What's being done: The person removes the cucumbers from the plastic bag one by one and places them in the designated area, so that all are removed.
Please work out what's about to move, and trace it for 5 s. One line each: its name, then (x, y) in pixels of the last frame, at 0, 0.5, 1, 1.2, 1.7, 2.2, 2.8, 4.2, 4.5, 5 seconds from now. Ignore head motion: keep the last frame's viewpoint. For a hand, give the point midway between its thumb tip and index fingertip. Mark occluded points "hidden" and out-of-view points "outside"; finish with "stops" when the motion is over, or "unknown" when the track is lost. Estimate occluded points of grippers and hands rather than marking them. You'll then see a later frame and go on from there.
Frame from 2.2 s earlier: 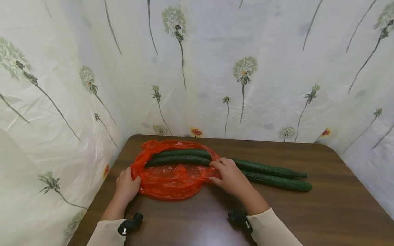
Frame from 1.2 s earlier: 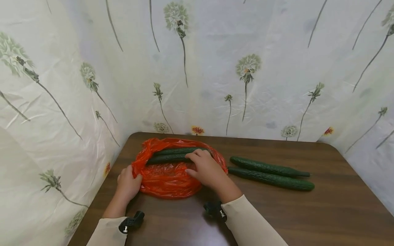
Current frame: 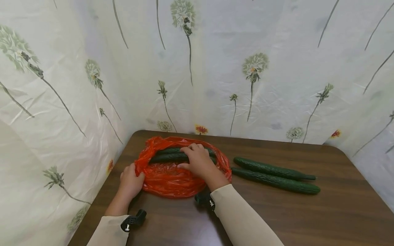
long green cucumber: (182, 157) (182, 157) (182, 157) (182, 157) (182, 157) (183, 158) (184, 159) (186, 158) (189, 159) (198, 160)
right hand: (187, 157) (185, 157) (184, 159) (186, 158) (188, 156) (190, 156) (191, 156) (192, 157) (195, 158) (205, 160)

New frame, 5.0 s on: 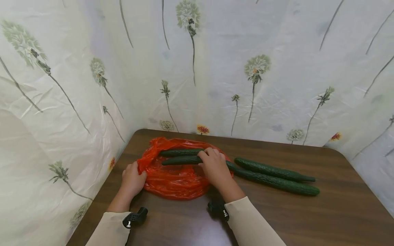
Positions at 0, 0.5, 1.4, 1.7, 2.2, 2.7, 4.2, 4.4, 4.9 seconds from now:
long green cucumber: (199, 159) (208, 162) (221, 163) (228, 166) (238, 171) (251, 173) (277, 185) (279, 186) (280, 188)
right hand: (206, 159) (214, 162) (228, 164) (233, 167) (243, 171) (255, 174) (278, 183) (280, 184) (282, 185)

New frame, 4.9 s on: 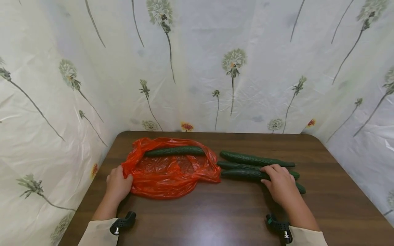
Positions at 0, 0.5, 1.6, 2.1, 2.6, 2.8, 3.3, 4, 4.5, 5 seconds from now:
right hand: (266, 173) (265, 176) (262, 175) (256, 172) (241, 168) (234, 165) (220, 161) (207, 158) (199, 156) (189, 155)

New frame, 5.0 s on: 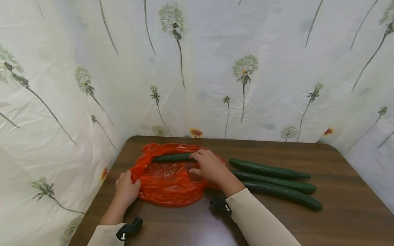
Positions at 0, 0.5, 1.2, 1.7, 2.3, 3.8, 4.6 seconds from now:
right hand: (197, 163) (192, 159) (185, 157) (185, 156) (185, 156) (185, 160) (184, 162)

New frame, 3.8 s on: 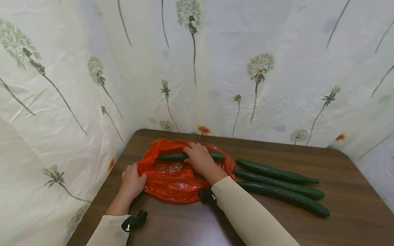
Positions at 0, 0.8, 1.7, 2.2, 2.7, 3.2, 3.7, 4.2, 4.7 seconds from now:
long green cucumber: (190, 156) (189, 158) (204, 164) (215, 169) (223, 176) (232, 179) (249, 185) (266, 193) (281, 200)
right hand: (192, 156) (190, 159) (204, 164) (215, 168) (221, 175) (229, 178) (246, 183) (259, 191) (272, 196)

